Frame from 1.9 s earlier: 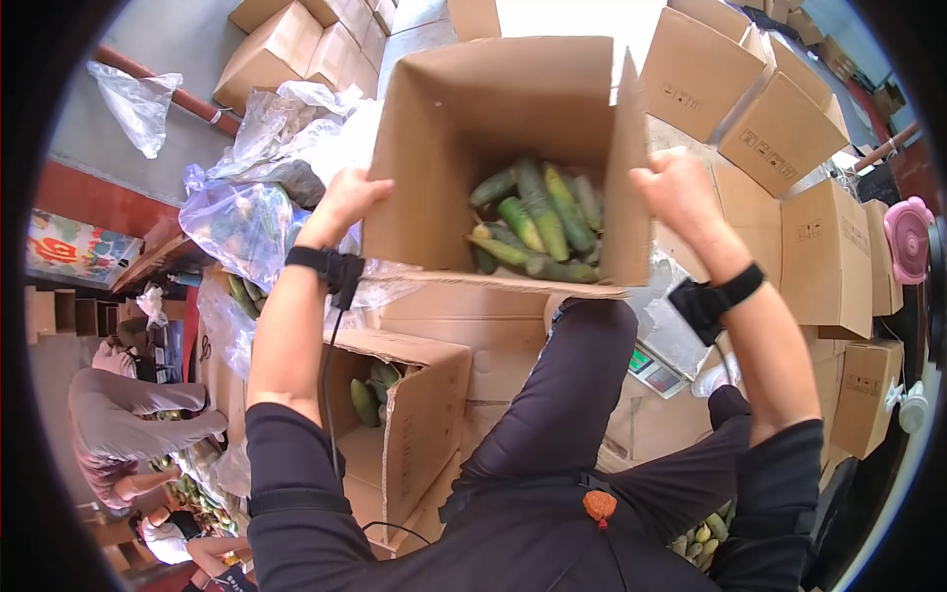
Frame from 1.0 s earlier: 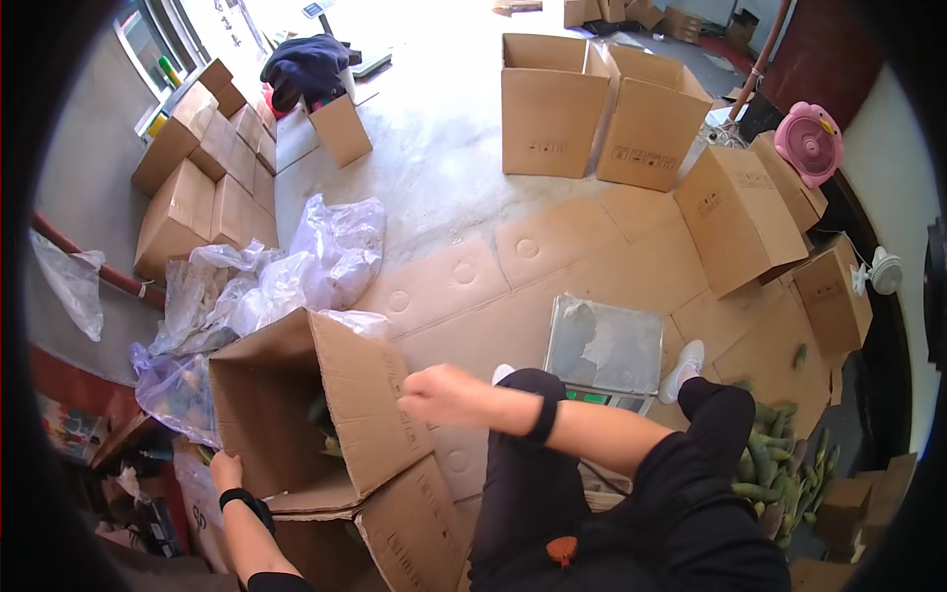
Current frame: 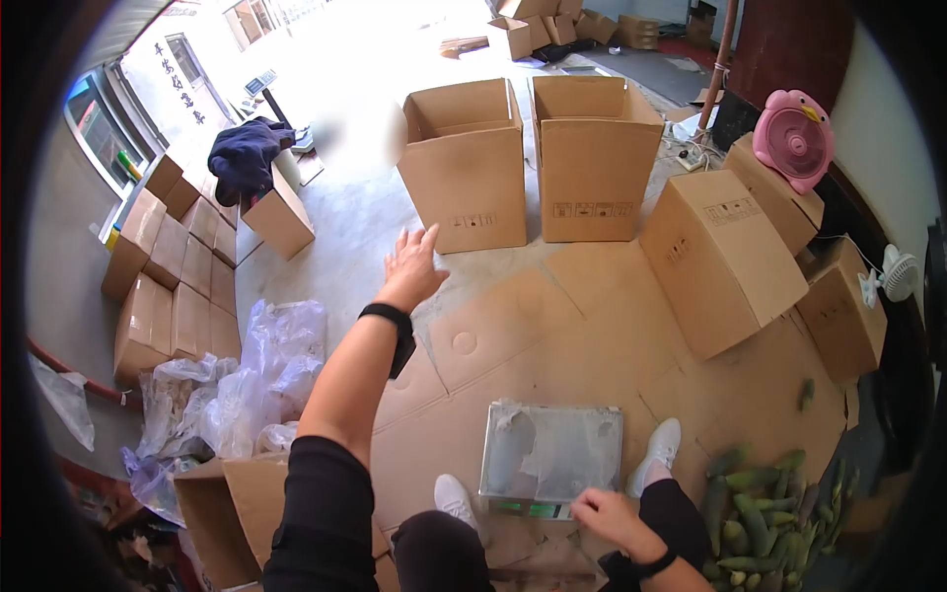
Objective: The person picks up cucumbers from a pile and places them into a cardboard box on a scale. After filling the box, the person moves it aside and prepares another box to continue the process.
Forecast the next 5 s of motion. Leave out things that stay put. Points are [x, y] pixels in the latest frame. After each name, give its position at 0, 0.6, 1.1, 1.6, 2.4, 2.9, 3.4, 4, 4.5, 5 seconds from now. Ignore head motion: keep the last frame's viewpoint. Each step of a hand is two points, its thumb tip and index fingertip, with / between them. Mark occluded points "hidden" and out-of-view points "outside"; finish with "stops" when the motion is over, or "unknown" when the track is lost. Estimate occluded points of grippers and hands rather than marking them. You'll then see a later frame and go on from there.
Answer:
tall open cardboard box: [465, 166] [470, 164] [457, 185] [440, 278] [592, 465] [566, 468] [563, 456] [540, 464] [551, 474] [577, 473]
long curved dark green cucumber: hidden hidden hidden [715, 516] [715, 516] [715, 516] [715, 516] [719, 490] [711, 533] [823, 526]
left hand: [444, 277]/[435, 226] [481, 171]/[470, 128] [454, 208]/[450, 201] [420, 341]/[420, 315] outside outside outside outside outside outside
right hand: [573, 507]/[578, 509] [612, 452]/[611, 456] [609, 467]/[610, 470] [625, 477]/[623, 477] outside/[686, 555] outside [687, 569]/[689, 567] [713, 490]/[737, 476] [702, 527]/[714, 508] [828, 550]/[854, 526]

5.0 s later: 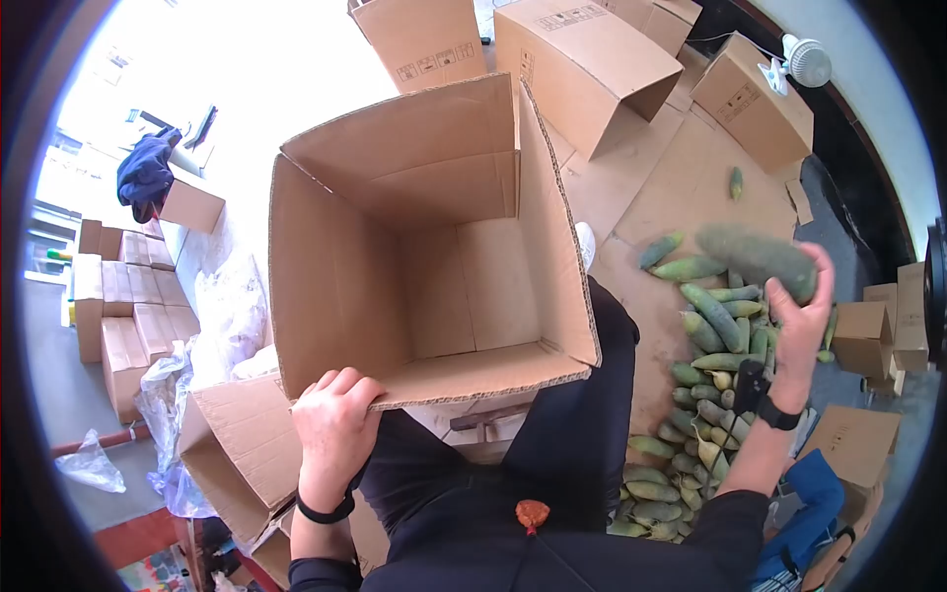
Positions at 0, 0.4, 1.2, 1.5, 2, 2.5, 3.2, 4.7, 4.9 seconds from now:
tall open cardboard box: [429, 252] [426, 268] [449, 218] [468, 251] [456, 245] [445, 251] [435, 249] [446, 255] [446, 261]
long curved dark green cucumber: [758, 259] [419, 78] [472, 289] [476, 305] stops
thick green cucumber: [701, 332] [701, 332] [701, 332] [701, 332] [701, 332] [705, 338] [706, 180] hidden hidden
left hand: [376, 400]/[376, 396] [381, 406]/[374, 406] [386, 403]/[379, 397] [405, 406]/[403, 400] [392, 396]/[391, 384] [388, 393]/[387, 380] [373, 404]/[376, 397] [380, 397]/[383, 383] [388, 392]/[384, 378]
right hand: [773, 279]/[801, 247] [446, 142]/outside [366, 282]/[358, 278] [496, 146]/[476, 119] [695, 309]/[694, 303] [688, 334]/[690, 325] [779, 204]/[784, 144] [714, 351]/[712, 349] [721, 359]/[721, 352]

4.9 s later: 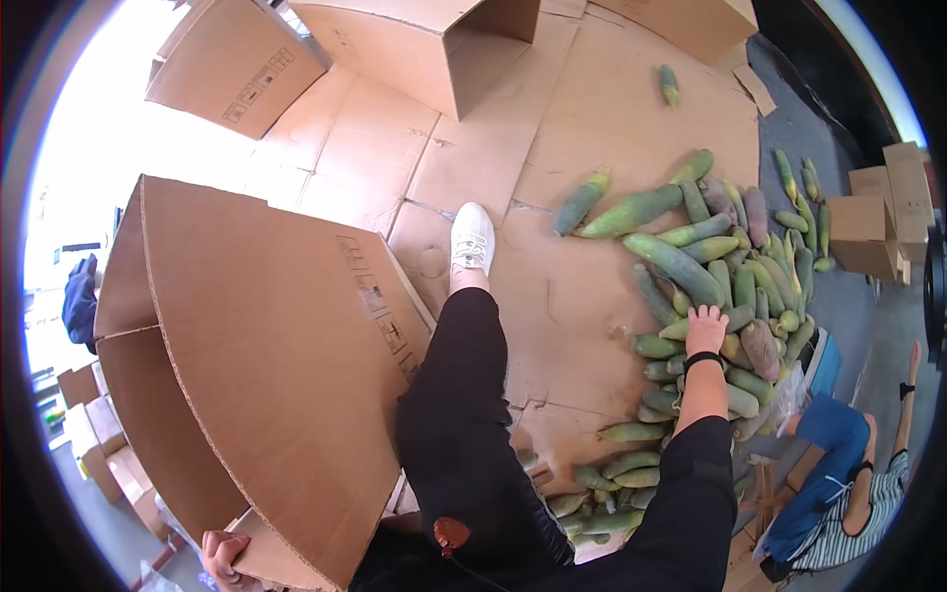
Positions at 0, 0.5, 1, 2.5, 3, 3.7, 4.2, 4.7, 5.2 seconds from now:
tall open cardboard box: [259, 377] [242, 375] [211, 416] [262, 390] [265, 388] [209, 440] [195, 452] [244, 412] [248, 369]
slender cucumber with yellow end: [707, 323] [671, 325] [642, 201] hidden hidden [301, 388] stops
green cucumber with pale tip: hidden hidden hidden [569, 512] [569, 506] [655, 451] [207, 550] hidden hidden
left hand: [246, 549]/[242, 533] [257, 558]/[241, 547] [244, 557]/[237, 552] [247, 539]/[240, 543] [254, 543]/[248, 545] [253, 554]/[242, 554] [253, 556]/[243, 556] [253, 551]/[246, 551] [245, 538]/[238, 539]
right hand: [696, 326]/[696, 314] [667, 336]/[667, 321] [545, 371]/[599, 135] [583, 488]/[582, 480] [583, 490]/[583, 483] [694, 480]/[728, 465] [223, 560]/[194, 561] [571, 369]/[574, 367] [526, 468]/[541, 454]

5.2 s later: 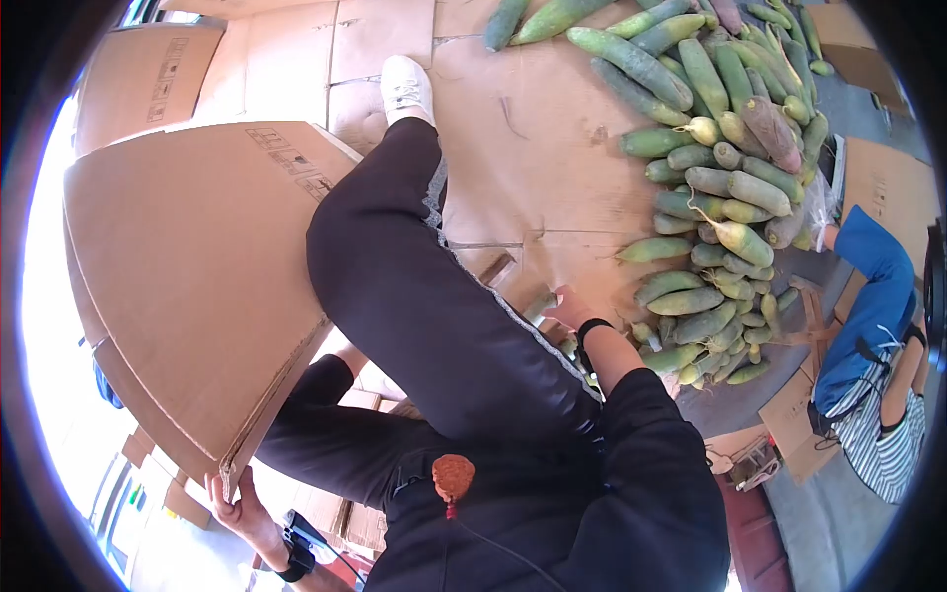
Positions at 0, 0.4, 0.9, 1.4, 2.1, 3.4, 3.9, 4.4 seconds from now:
tall open cardboard box: [195, 289] [201, 290] [203, 296] [163, 338] [209, 326] [197, 324] [163, 375] [182, 390]
gray-green cucumber: [542, 308] [541, 313] [561, 251] [261, 133] hidden hidden [264, 302] [264, 302]
bright green cucumber: [669, 284] [669, 284] [669, 284] hidden hidden [666, 290] [743, 77] [140, 394]
left hand: [241, 468]/[229, 469] [243, 470]/[238, 477] [248, 477]/[237, 472] [245, 483]/[233, 483] [244, 469]/[230, 466] [248, 472]/[236, 474] [245, 481]/[237, 488] [246, 483]/[235, 492]
right hand: [544, 312]/[557, 294] [530, 301]/[546, 285] [564, 264]/[567, 240] unknown

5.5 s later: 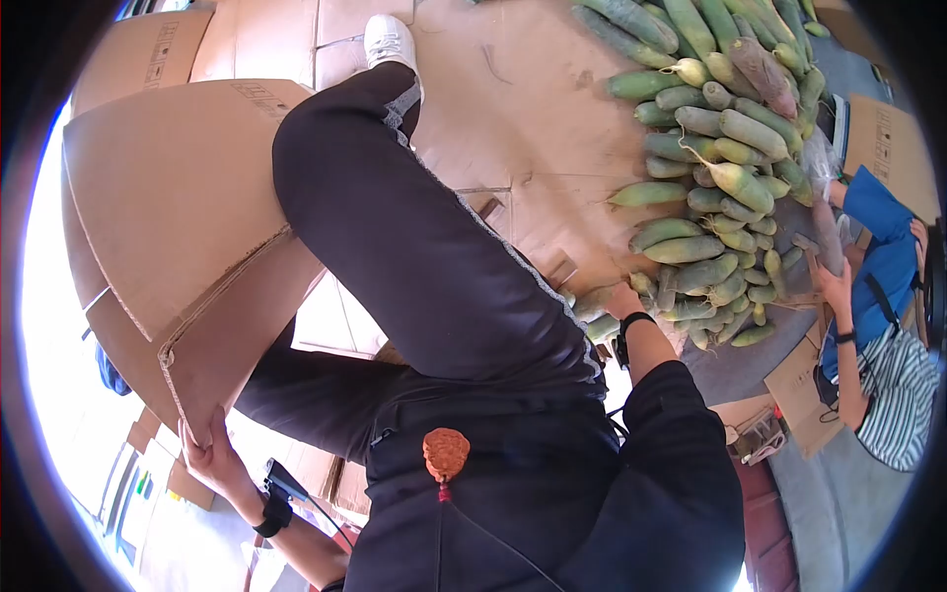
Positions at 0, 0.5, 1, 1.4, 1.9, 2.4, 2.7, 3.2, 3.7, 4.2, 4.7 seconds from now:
tall open cardboard box: [185, 237] [182, 241] [180, 240] [181, 240] [189, 233] [150, 256] [136, 294] [155, 291] [186, 244] stops
green cucumber with white end and root: hidden hidden hidden [572, 313] [585, 296] [647, 99] outside [133, 375] hidden hidden hidden
left hand: [211, 411]/[193, 402] [212, 415]/[195, 401] [212, 414]/[201, 406] [211, 416]/[198, 408] [215, 412]/[201, 408] [212, 416]/[203, 422] [212, 421]/[203, 429] [212, 421]/[204, 427] [213, 412]/[198, 411] [209, 415]/[189, 400] [210, 414]/[192, 401]
right hand: [607, 299]/[611, 294] [558, 315]/[568, 291] [562, 311]/[564, 302] [564, 325]/[569, 305] [576, 307]/[586, 292] [687, 136]/[698, 120] unknown

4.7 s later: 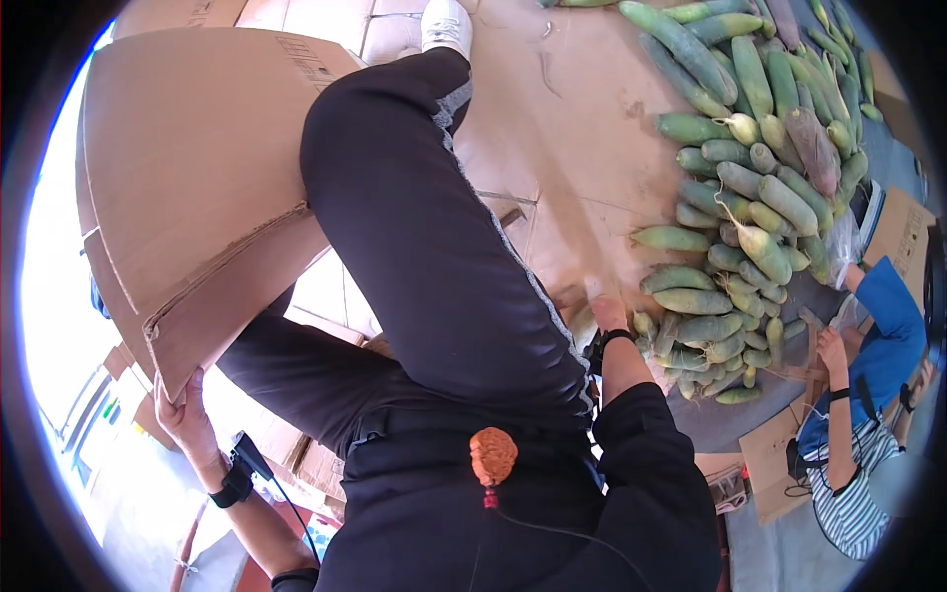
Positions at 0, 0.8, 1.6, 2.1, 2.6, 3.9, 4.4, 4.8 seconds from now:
tall open cardboard box: [200, 192] [199, 185] [140, 291] [139, 333] [139, 346] [126, 321] [135, 285] [142, 268]
short olive-green cucumber: [586, 320] [606, 309] outside [109, 184] [220, 112] [295, 121] stops
left hand: [192, 374]/[176, 357] [196, 372]/[182, 367] [182, 380]/[175, 388] [173, 376]/[164, 378] [174, 376]/[165, 381] [175, 378]/[170, 388] [176, 381]/[170, 390] [180, 389]/[156, 376]
right hand: [589, 302]/[595, 304] [595, 298]/[596, 300] [773, 27]/[722, 33] unknown

